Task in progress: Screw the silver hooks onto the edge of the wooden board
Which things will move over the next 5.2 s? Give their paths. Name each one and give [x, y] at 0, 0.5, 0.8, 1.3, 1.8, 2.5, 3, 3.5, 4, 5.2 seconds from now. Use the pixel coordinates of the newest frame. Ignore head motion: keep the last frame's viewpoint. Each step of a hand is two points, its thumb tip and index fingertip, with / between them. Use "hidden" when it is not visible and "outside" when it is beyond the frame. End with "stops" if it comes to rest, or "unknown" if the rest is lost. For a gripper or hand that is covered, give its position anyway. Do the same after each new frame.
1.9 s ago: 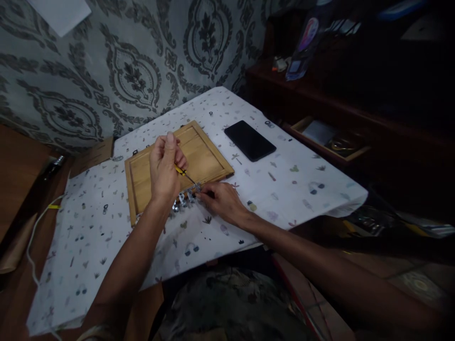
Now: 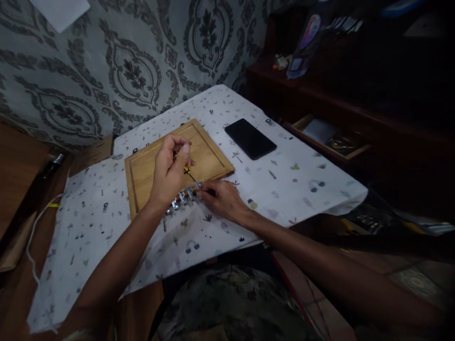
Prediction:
yellow and black screwdriver: [186, 169] [185, 170] [189, 174] [187, 171] [189, 174] [188, 174] [191, 177] [184, 171] [182, 167] [181, 173]
left hand: [193, 141]/[190, 148] [183, 124]/[186, 141] [191, 124]/[193, 144] [173, 118]/[189, 144] [190, 125]/[195, 147] [193, 129]/[195, 148] [205, 138]/[202, 151] [170, 125]/[183, 142] [179, 127]/[185, 143] [165, 130]/[171, 149]

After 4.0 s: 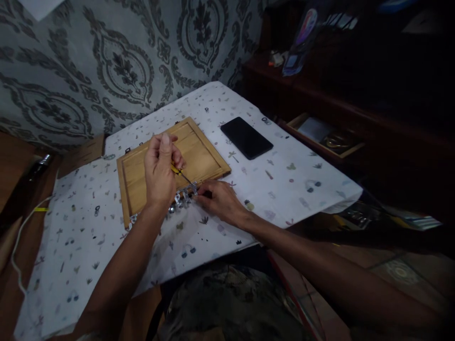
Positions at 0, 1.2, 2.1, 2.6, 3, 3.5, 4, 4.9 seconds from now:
yellow and black screwdriver: [176, 170] [174, 176] [184, 180] [183, 172] [188, 176] [186, 177] [183, 174] [180, 175]
left hand: [171, 127]/[178, 144] [156, 130]/[163, 151] [179, 140]/[181, 153] [185, 134]/[185, 143] [190, 127]/[192, 145] [189, 136]/[190, 147] [186, 133]/[188, 146] [165, 128]/[179, 146]

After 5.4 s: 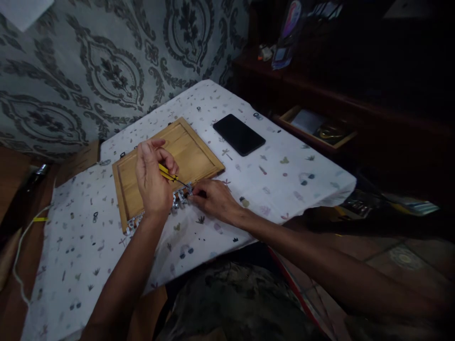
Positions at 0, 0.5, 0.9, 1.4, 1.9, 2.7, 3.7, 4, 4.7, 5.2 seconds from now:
left hand: [145, 133]/[166, 146] [146, 130]/[167, 149] [142, 132]/[165, 154] [134, 134]/[162, 153] [145, 133]/[167, 155] [176, 143]/[178, 147] [160, 128]/[174, 148] [159, 123]/[175, 148] [169, 123]/[179, 147] [166, 122]/[179, 147]

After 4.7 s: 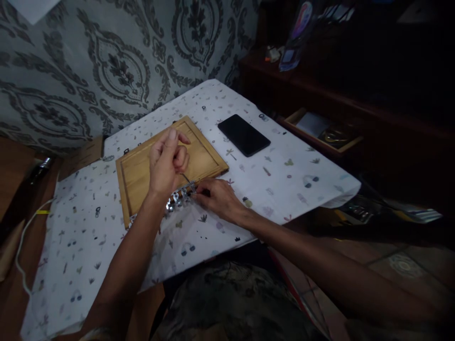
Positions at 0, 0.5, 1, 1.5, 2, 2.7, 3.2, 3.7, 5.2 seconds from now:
left hand: [178, 120]/[186, 145] [175, 119]/[186, 145] [178, 131]/[183, 153] [173, 130]/[182, 155] [184, 134]/[186, 156] [171, 127]/[181, 146] [195, 134]/[194, 157] [165, 121]/[176, 145] [178, 126]/[182, 137]

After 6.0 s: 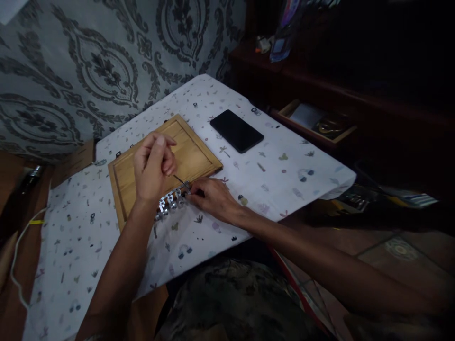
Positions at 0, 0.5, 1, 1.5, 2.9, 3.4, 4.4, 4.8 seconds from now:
left hand: [169, 129]/[173, 146] [149, 131]/[164, 155] [169, 140]/[176, 153] [168, 135]/[172, 143] [155, 136]/[166, 152] [168, 136]/[174, 151] [157, 137]/[162, 156] [161, 141]/[167, 156]

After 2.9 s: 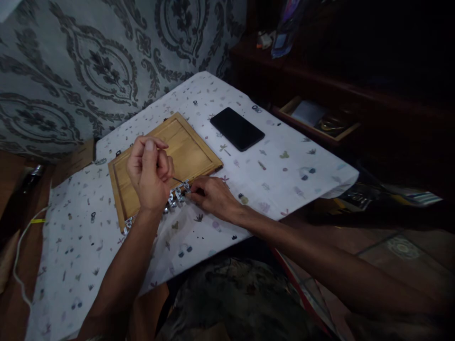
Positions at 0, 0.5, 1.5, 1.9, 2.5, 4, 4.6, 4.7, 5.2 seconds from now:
left hand: [154, 135]/[164, 151] [167, 134]/[173, 150] [155, 136]/[160, 154] [160, 139]/[166, 155] [162, 148]/[168, 156] [148, 135]/[159, 155] [171, 133]/[173, 147] [171, 131]/[174, 144] [154, 125]/[166, 147]

